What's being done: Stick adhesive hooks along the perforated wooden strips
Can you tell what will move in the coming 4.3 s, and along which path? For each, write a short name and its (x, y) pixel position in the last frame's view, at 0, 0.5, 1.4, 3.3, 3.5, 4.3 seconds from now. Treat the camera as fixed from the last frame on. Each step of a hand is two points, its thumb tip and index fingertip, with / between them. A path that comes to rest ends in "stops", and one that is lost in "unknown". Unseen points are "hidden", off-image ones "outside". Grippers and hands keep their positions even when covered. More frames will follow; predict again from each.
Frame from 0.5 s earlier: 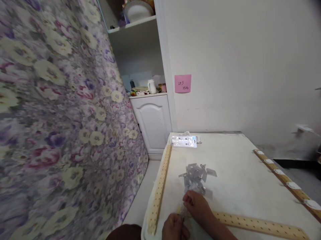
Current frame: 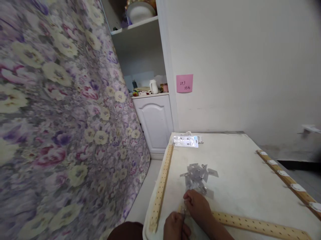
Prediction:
clear adhesive hook: (183, 211) (184, 209) (183, 207) (176, 204) stops
clear adhesive hook: hidden hidden hidden (201, 186) (206, 187) (207, 216)
right hand: (190, 202)/(186, 201) (190, 205)/(186, 202) (190, 208)/(186, 201) (208, 186)/(207, 189) (211, 187)/(211, 191) (210, 217)/(213, 222)

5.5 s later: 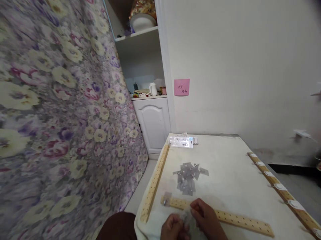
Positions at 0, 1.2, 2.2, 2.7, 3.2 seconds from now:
clear adhesive hook: (187, 216) (181, 204) stops
left hand: (184, 216)/(180, 223) (180, 206)/(180, 213) (180, 208)/(181, 213) (181, 206)/(182, 211) (181, 205)/(181, 213)
right hand: (192, 210)/(192, 211) (188, 200)/(184, 200) (186, 202)/(183, 204) stops

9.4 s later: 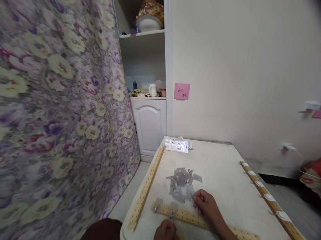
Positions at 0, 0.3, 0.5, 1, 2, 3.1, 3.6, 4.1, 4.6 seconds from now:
clear adhesive hook: (190, 194) (192, 209) (192, 213) (192, 219) (198, 227) (190, 215) stops
right hand: (194, 196)/(195, 201) (199, 210)/(198, 214) (200, 214)/(198, 218) (202, 211)/(197, 208) (198, 218)/(201, 222) (196, 211)/(191, 208) (194, 214)/(191, 209) (193, 214)/(191, 209) (191, 214)/(191, 210)

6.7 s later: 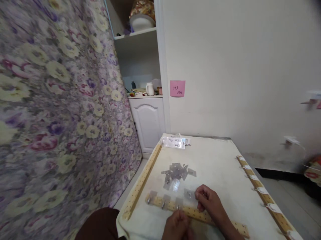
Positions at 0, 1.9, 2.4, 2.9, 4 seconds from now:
clear adhesive hook: (190, 195) (198, 217) (195, 217) (193, 213) (194, 211)
right hand: (196, 192)/(198, 197) (199, 207)/(201, 209) (198, 207)/(192, 204) (196, 204)/(191, 202) (198, 212)/(192, 203)

